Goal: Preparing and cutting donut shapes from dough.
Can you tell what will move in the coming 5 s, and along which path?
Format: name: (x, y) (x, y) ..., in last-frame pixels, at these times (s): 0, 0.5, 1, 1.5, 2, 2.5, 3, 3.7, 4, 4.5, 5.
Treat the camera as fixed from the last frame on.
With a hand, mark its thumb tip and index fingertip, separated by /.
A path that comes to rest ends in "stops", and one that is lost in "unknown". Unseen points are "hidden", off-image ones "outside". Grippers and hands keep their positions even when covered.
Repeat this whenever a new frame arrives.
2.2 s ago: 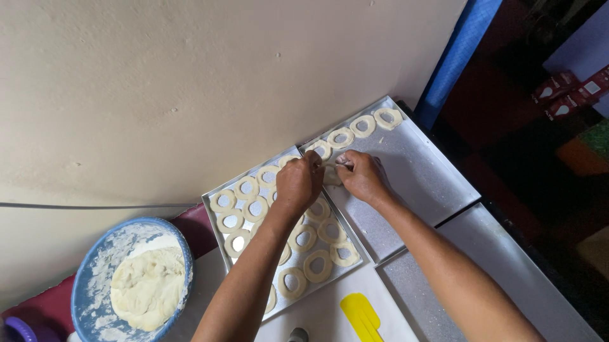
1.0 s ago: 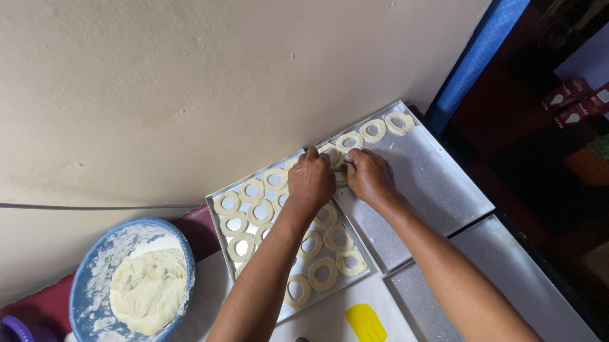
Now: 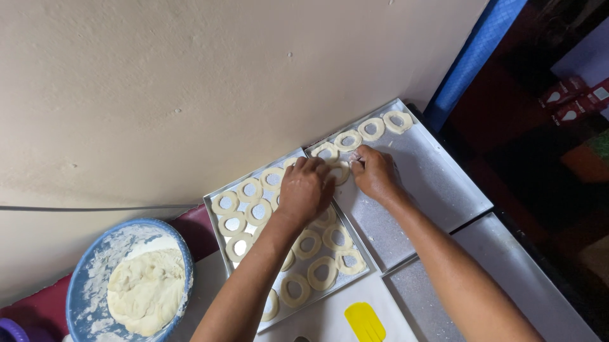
raw dough ring: (338, 172) (339, 173) (338, 174) (317, 173) stops
left hand: (327, 180)/(327, 171) (343, 206)/(334, 184) (345, 210)/(338, 183) (333, 242)/(331, 211) outside outside outside outside outside (137, 313)/(134, 307) (136, 311)/(129, 310)
right hand: (353, 164)/(356, 159) (352, 166)/(349, 161) (350, 175)/(351, 160) (355, 188)/(359, 179) (324, 305)/(334, 309) outside outside (129, 335)/(150, 306) (149, 313)/(157, 301) (140, 313)/(146, 303) (98, 331)/(94, 328)

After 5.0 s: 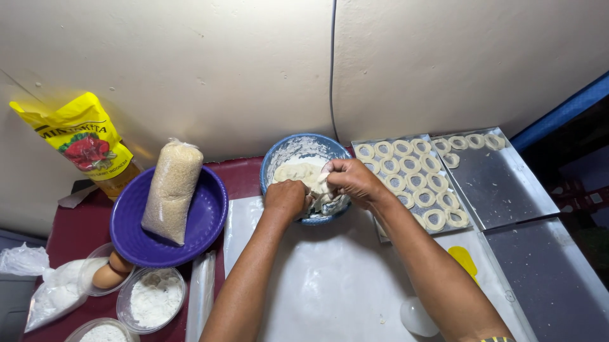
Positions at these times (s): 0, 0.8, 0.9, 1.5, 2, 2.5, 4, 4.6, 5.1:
palm-sized piece of dough: (324, 182) (317, 190) (319, 189) (326, 232) (311, 288) hidden hidden outside hidden
left hand: (311, 199)/(300, 199) (308, 195)/(305, 197) (306, 195)/(303, 198) (318, 182)/(313, 168) (301, 266)/(315, 276) (293, 311)/(314, 271) (304, 299)/(324, 278) (310, 322)/(344, 305) (317, 317)/(349, 308)
right hand: (328, 183)/(325, 181) (316, 197)/(321, 192) (318, 195)/(323, 192) (331, 238)/(323, 229) (317, 308)/(313, 298) (285, 339)/(290, 281) outside/(309, 300) (328, 312)/(328, 272) (319, 318)/(315, 278)

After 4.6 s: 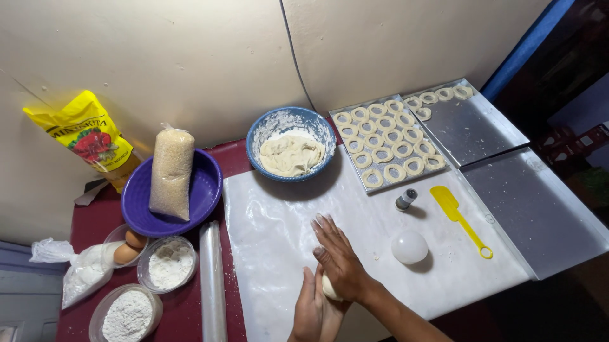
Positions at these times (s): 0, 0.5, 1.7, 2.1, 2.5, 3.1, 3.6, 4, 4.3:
palm-sized piece of dough: (330, 287) hidden (330, 275) (328, 276) (325, 276) (320, 277) (325, 279) (328, 273) (325, 269)
left hand: (304, 268)/(335, 252) (312, 265)/(341, 256) (307, 262)/(334, 250) (307, 261)/(329, 245) (304, 258)/(324, 242) (280, 251)/(301, 234) (312, 267)/(323, 269) (328, 277)/(328, 270) (322, 272)/(326, 270)
right hand: (316, 251)/(315, 223) (308, 258)/(305, 230) (320, 249)/(317, 227) (316, 263)/(315, 232) (317, 273)/(317, 240) (325, 292)/(317, 267) (329, 276)/(325, 273) (340, 270)/(333, 263) (332, 279)/(335, 256)

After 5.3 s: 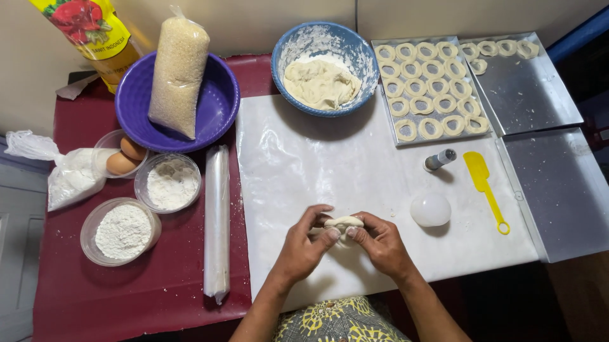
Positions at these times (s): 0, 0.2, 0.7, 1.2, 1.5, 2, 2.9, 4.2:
palm-sized piece of dough: (343, 226) (342, 228) (344, 242) (334, 235) (341, 239) (335, 231) (339, 226) (337, 208)
left hand: (336, 229)/(333, 212) (339, 220)/(340, 224) (339, 217)/(341, 226) (320, 205)/(323, 219) (335, 211)/(337, 221) (325, 211)/(330, 223) (329, 214)/(328, 217) (241, 225)/(209, 205)
right hand: (351, 229)/(344, 224) (340, 234)/(333, 228) (347, 230)/(346, 231) (345, 246)/(343, 245) (340, 227)/(336, 228) (342, 229)/(337, 223) (350, 211)/(343, 213) (348, 205)/(350, 193)

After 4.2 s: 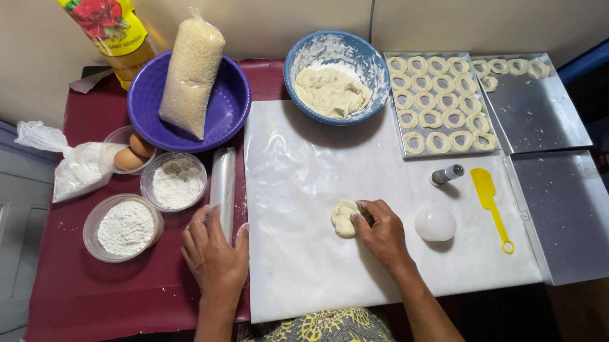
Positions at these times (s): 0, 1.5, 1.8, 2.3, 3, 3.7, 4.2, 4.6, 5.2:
plastic-wrapped rolling pin: (221, 217) (342, 216) (340, 232) (344, 252) (346, 221) (344, 202) (346, 193) (348, 190) (358, 203)
left hand: (250, 229)/(220, 207) (332, 209)/(328, 182) (326, 221)/(311, 191) (327, 274)/(317, 238) (331, 208)/(319, 178) (331, 165)/(316, 168) (337, 207)/(325, 191) (321, 197)/(325, 169) (324, 195)/(344, 176)
right hand: (356, 216)/(359, 205) (357, 186)/(365, 170) (359, 206)/(370, 181) (364, 256)/(380, 221) (363, 203)/(372, 176) (360, 164)/(371, 174) (371, 135)/(376, 149) (364, 207)/(368, 182) (380, 227)/(386, 201)

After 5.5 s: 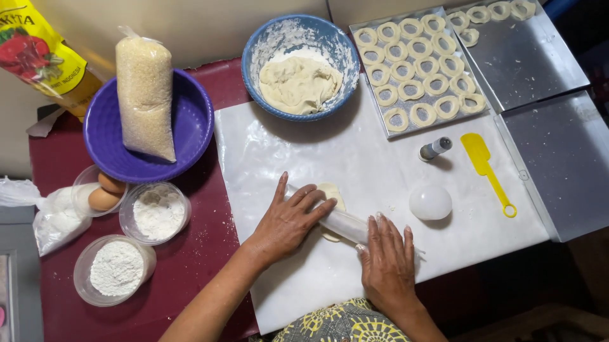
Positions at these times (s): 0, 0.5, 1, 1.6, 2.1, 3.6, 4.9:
plastic-wrapped rolling pin: (346, 224) (355, 210) (360, 206) (345, 219) (342, 219) (353, 177) (307, 214)
left hand: (315, 222)/(333, 201) (348, 191)/(350, 164) (357, 170)/(359, 146) (336, 197)/(341, 163) (324, 207)/(330, 173) (331, 189)/(337, 161) (283, 208)/(264, 182)
right hand: (365, 248)/(373, 220) (368, 212)/(384, 191) (381, 195)/(390, 171) (356, 231)/(372, 195) (345, 244)/(360, 199) (380, 191)/(378, 164) (309, 186)/(315, 159)

